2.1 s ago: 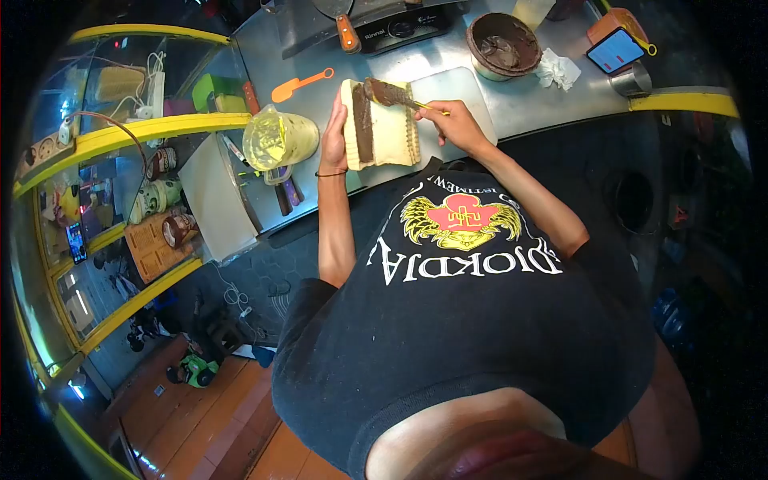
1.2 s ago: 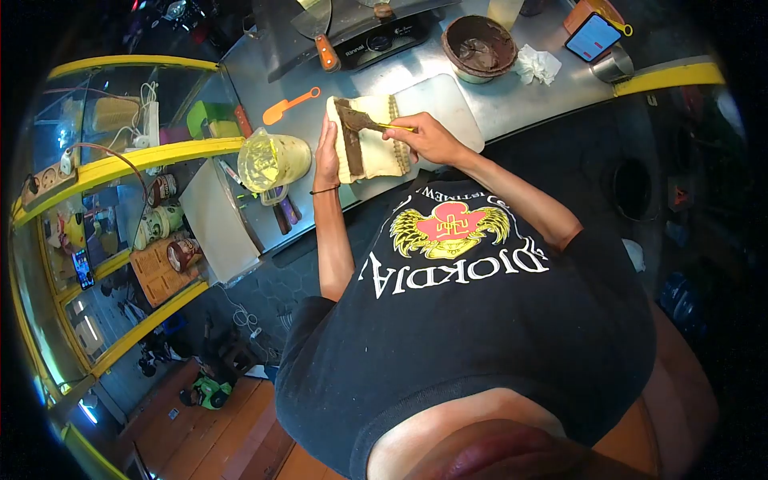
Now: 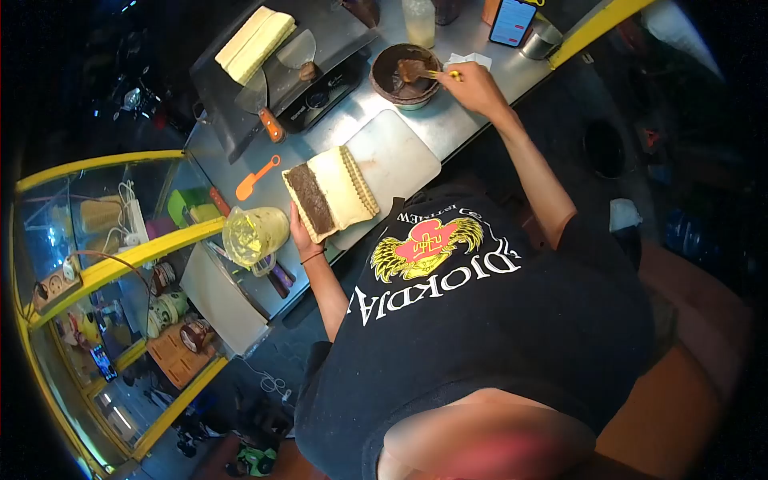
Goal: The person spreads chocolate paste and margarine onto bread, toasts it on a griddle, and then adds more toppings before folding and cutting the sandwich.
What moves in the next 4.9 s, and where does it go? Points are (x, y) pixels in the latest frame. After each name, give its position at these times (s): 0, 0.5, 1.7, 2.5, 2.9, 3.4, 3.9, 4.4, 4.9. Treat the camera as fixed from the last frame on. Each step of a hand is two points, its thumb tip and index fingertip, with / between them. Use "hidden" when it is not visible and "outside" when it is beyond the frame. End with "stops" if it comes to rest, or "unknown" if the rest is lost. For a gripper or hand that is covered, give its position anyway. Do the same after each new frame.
chocolate-coated yellow spatula: (425, 73) (417, 80) (350, 208) (329, 171) (341, 197) (358, 218) (349, 195) (347, 211) (358, 219)
right hand: (440, 74)/(448, 80) (441, 76)/(449, 91) (384, 196)/(374, 194) (360, 164)/(354, 161) (371, 190)/(364, 186) (383, 210)/(374, 207) (380, 189)/(375, 187) (382, 206)/(373, 202) (382, 216)/(374, 212)

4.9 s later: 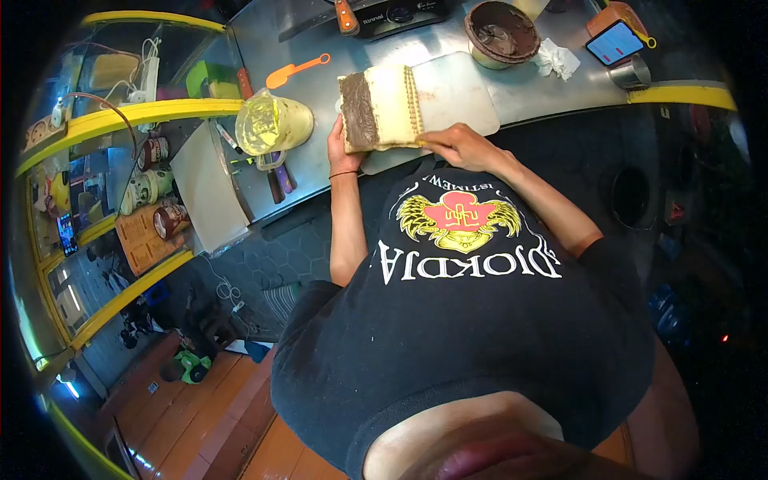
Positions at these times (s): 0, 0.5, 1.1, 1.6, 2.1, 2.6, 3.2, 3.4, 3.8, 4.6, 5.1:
split bread loaf with chocolate filling: (379, 108) (380, 111) (382, 111) (378, 112) (382, 110) (381, 105) (399, 103) (394, 103) (404, 85) (400, 94) (393, 108)
chocolate-coated yellow spatula: (396, 145) (409, 84) (415, 89) (426, 83) (422, 134) (434, 117) (530, 50) stops
left hand: (340, 112)/(358, 100) (345, 91)/(357, 75) (350, 91)/(342, 70) (339, 104)/(356, 91) (339, 107)/(358, 95) (338, 97)/(357, 85) (394, 94)/(383, 79) (374, 93)/(375, 85) (355, 84)/(381, 72) (399, 92)/(375, 68) (333, 119)/(331, 112)
right hand: (427, 151)/(419, 144) (433, 98)/(423, 102) (442, 97)/(430, 104) (455, 94)/(444, 100) (469, 134)/(459, 127) (461, 123)/(462, 133) (558, 57)/(558, 59) (467, 96)/(461, 94) (413, 119)/(416, 75) (473, 96)/(463, 73) (400, 91)/(400, 89)

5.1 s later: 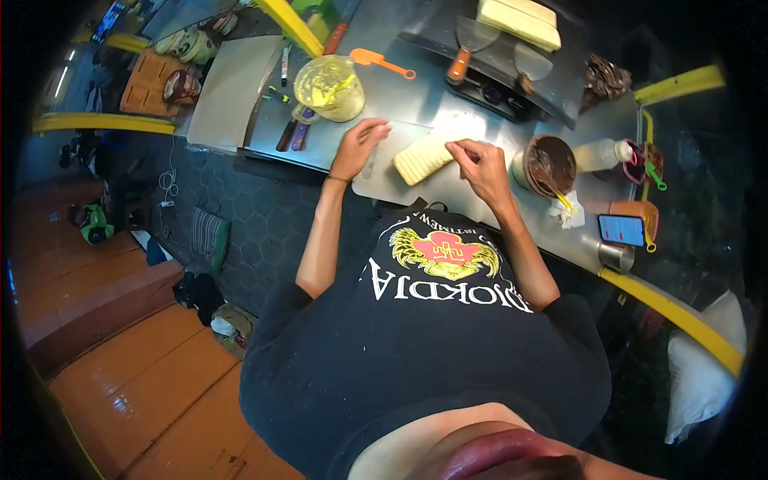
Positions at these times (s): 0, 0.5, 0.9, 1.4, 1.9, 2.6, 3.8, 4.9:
clear plastic margarine jug: (329, 90) (327, 89) (345, 103) (344, 107) (343, 106) (334, 87) stops
yellow margarine spatula: (336, 86) (319, 84) (339, 98) (332, 113) (328, 115) (375, 67) (518, 27) (567, 41)
metal scraper with orange wooden handle: (466, 50) (466, 50) (466, 50) (466, 50) (466, 50) (466, 50) (465, 11) (465, 11)
left hand: (385, 129)/(385, 121) (315, 115)/(296, 93) (327, 126)/(310, 90) (332, 131)/(313, 95) (333, 130)/(313, 98) (338, 119)/(302, 97) (465, 21)/(445, 27) (462, 16)/(443, 29)
right hand: (450, 152)/(449, 150) (331, 80)/(334, 73) (351, 97)/(355, 94) (343, 115)/(351, 122) (338, 113)/(343, 111) (408, 85)/(404, 92) (536, 36)/(531, 36) (571, 45)/(565, 48)

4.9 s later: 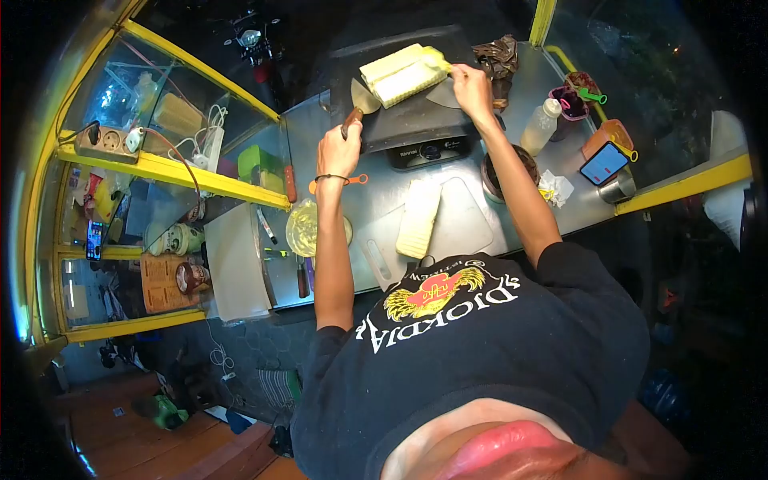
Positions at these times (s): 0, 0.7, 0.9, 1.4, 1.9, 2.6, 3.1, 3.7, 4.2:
yellow margarine spatula: (443, 65) (444, 65) (398, 87) (393, 96) (416, 92) (437, 71) (395, 85) (398, 91) (327, 174)
metal scraper with orange wooden handle: (359, 109) (356, 110) (361, 106) (354, 110) (364, 107) (357, 114) (362, 111) (355, 148) (355, 148)
left hand: (359, 118)/(354, 136) (355, 118)/(353, 139) (361, 116)/(359, 137) (351, 115)/(349, 138) (364, 116)/(357, 136) (359, 124)/(355, 143) (367, 123)/(361, 141) (353, 175)/(370, 176) (322, 267)/(297, 268)
right hand: (448, 66)/(447, 70) (453, 70)/(452, 74) (416, 85)/(415, 87) (419, 87)/(413, 87) (427, 100)/(424, 97) (443, 70)/(442, 70) (412, 85)/(408, 86) (416, 90)/(415, 87) (343, 160)/(343, 156)

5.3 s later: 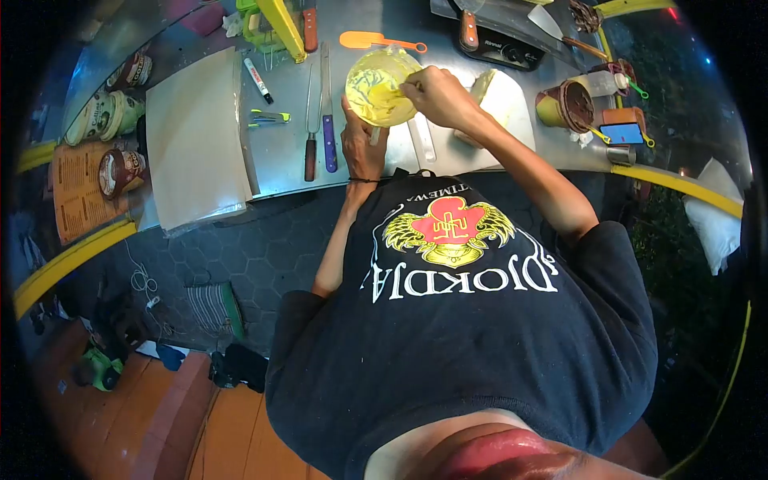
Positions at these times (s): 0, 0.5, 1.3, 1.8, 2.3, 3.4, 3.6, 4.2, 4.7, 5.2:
yellow margarine spatula: (389, 94) (374, 101) (560, 3) outside outside outside outside outside outside outside
metal scraper with orange wooden handle: (468, 17) (468, 17) (468, 17) outside outside outside outside outside outside outside
left hand: (390, 121)/(344, 94) (389, 122)/(343, 95) (410, 107)/(393, 94) outside/(484, 18) outside outside outside outside outside outside
right hand: (406, 84)/(410, 85) (383, 91)/(380, 103) (584, 20)/(573, 17) outside outside outside outside outside outside outside

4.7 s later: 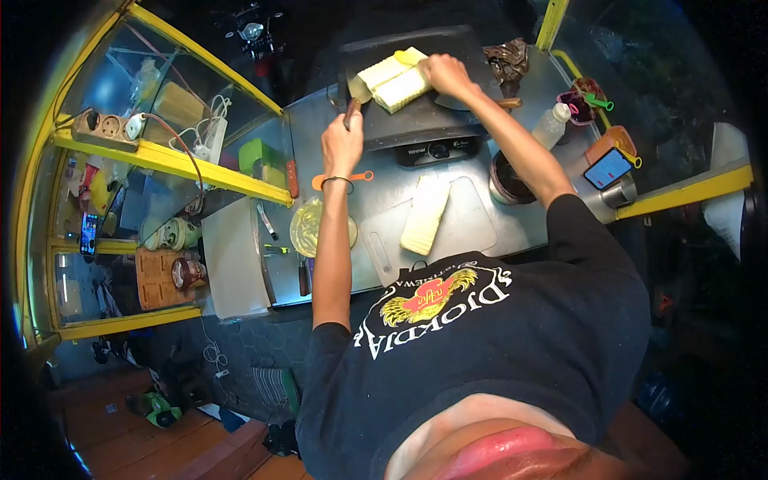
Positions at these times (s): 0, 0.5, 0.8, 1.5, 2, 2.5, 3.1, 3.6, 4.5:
split bread loaf with chocolate filling: (425, 215) (425, 215) (425, 215) (425, 215) (425, 215) (425, 215) (406, 209) (406, 209) (419, 208)
yellow margarine spatula: (410, 60) (426, 54) (429, 54) (429, 55) (395, 59) (376, 94) (317, 220) stops
metal scraper with orange wooden handle: (356, 100) (342, 109) (360, 120) (355, 121) (353, 108) (366, 146) stops
left hand: (357, 110)/(352, 120) (343, 118)/(339, 127) (355, 136)/(352, 149) (352, 136)/(352, 147) (351, 121)/(355, 136) (379, 183)/(387, 174) (389, 195)/(397, 189) (382, 195)/(397, 191) (440, 220)/(432, 191)
right hand: (422, 61)/(422, 59) (441, 47)/(439, 46) (443, 53)/(442, 54) (440, 45)/(435, 44) (400, 53)/(400, 51) (389, 89)/(390, 92) (414, 199)/(412, 175) (457, 256)/(457, 234) (552, 175)/(556, 181)

